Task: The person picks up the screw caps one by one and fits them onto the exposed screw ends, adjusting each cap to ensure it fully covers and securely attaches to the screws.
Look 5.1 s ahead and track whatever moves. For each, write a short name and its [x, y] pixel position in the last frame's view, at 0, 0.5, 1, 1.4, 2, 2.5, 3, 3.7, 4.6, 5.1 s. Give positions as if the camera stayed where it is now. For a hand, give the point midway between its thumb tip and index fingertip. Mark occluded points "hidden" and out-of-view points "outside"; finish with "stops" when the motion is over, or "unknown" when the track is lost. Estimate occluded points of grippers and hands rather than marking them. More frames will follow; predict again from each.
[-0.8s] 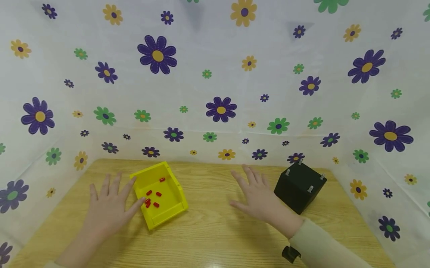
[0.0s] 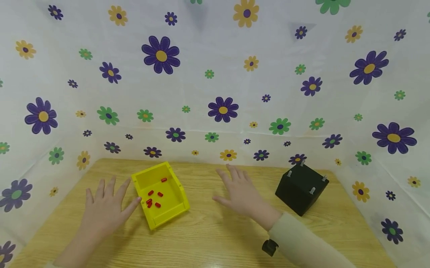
left hand: [134, 185] [134, 189] [134, 191] [136, 192] [139, 192] [139, 192] [139, 192] [141, 192] [144, 194] [145, 196]
right hand: [208, 179] [199, 180] [191, 183] [186, 183] [181, 185] [179, 187] [178, 188] [180, 190] stops

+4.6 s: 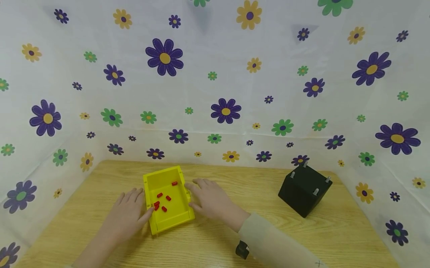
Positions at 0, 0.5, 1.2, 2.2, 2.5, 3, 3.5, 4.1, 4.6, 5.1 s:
yellow plastic bin: [169, 199] [168, 201] [170, 202] [174, 203] [177, 203] [181, 204] [185, 205] [190, 206] stops
left hand: [147, 196] [148, 197] [151, 195] [156, 194] [158, 193] [161, 193] [166, 194] [170, 195] [173, 197] [174, 196]
right hand: [182, 190] [182, 193] [184, 197] [188, 199] [189, 199] [193, 201] [197, 203] [202, 204] [204, 206] [205, 205]

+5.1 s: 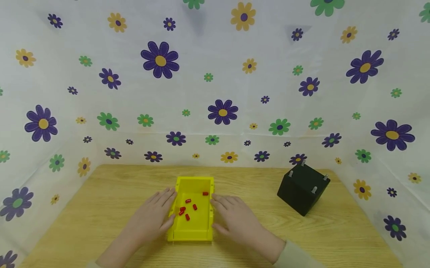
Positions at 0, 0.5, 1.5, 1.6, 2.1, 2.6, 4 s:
left hand: [173, 199] [173, 198] [180, 193] [181, 193] [186, 192] [195, 191] [227, 188]
right hand: [205, 207] [206, 207] [220, 201] [222, 201] [231, 198] [240, 196] [267, 189]

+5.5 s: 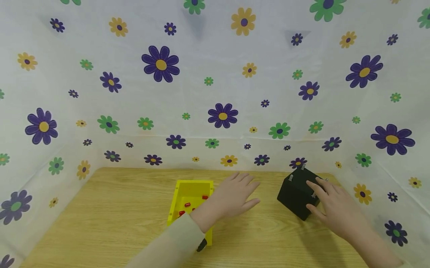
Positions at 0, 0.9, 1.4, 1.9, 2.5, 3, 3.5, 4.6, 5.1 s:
right hand: [293, 190] [305, 189] [311, 189] [316, 190] [316, 189] [317, 185] [315, 184] [309, 182] [306, 181]

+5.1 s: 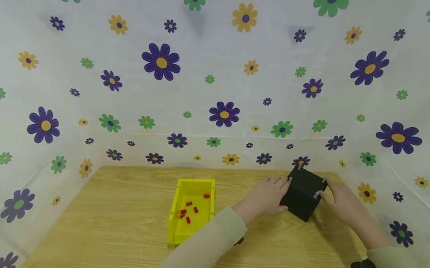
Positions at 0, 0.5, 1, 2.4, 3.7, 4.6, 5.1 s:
black box with four screws: [303, 193] [299, 194] [294, 196] [277, 200] [263, 204] [254, 208] [249, 210]
right hand: [309, 181] [304, 182] [298, 182] [282, 184] [267, 186] unknown

